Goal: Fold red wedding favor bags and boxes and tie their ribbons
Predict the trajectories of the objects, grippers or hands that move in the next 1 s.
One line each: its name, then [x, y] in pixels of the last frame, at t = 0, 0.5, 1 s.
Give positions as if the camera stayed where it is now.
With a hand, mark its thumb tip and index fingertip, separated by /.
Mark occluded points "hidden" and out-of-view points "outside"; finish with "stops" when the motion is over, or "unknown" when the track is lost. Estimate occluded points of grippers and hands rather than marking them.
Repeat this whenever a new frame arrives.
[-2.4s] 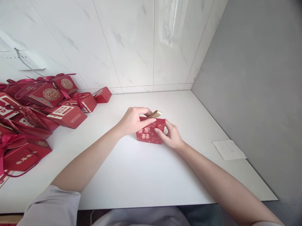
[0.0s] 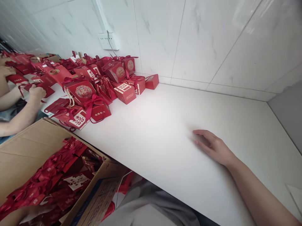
red favor box with ribbon bow and cord handles: [100, 111] [100, 111] [114, 111]

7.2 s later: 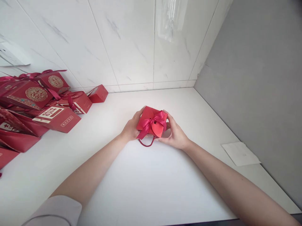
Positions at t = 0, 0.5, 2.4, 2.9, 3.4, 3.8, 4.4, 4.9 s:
right hand: [154, 140]/[162, 110] [154, 141]/[161, 111] [157, 137]/[163, 109] [157, 136]/[164, 108] [154, 140]/[164, 109] [155, 139]/[159, 117] [156, 136]/[157, 117] [156, 137]/[163, 109]

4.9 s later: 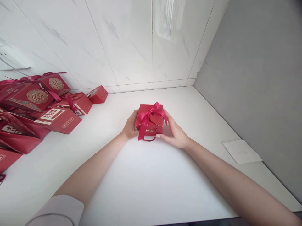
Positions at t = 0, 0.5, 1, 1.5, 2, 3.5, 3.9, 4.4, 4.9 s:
red favor box with ribbon bow and cord handles: [150, 119] [149, 121] [149, 120] [152, 110] [152, 116] [155, 121] [155, 121] [155, 120] [153, 119]
left hand: [147, 131]/[145, 112] [143, 122]/[148, 112] [143, 119]/[148, 114] [139, 116]/[138, 104] [146, 127]/[146, 111] [149, 127]/[151, 117] [150, 126]/[151, 117] [150, 127]/[150, 116] [144, 122]/[148, 115]
right hand: [156, 136]/[162, 108] [155, 137]/[159, 111] [155, 135]/[159, 112] [160, 126]/[164, 108] [160, 128]/[160, 112] [157, 132]/[159, 113] stops

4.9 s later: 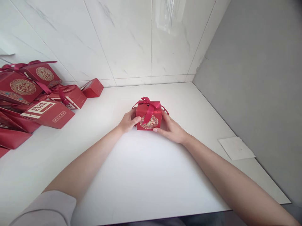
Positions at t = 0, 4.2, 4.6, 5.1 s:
left hand: [140, 118]/[144, 111] [143, 131]/[142, 109] [139, 125]/[144, 110] [140, 122]/[144, 112]

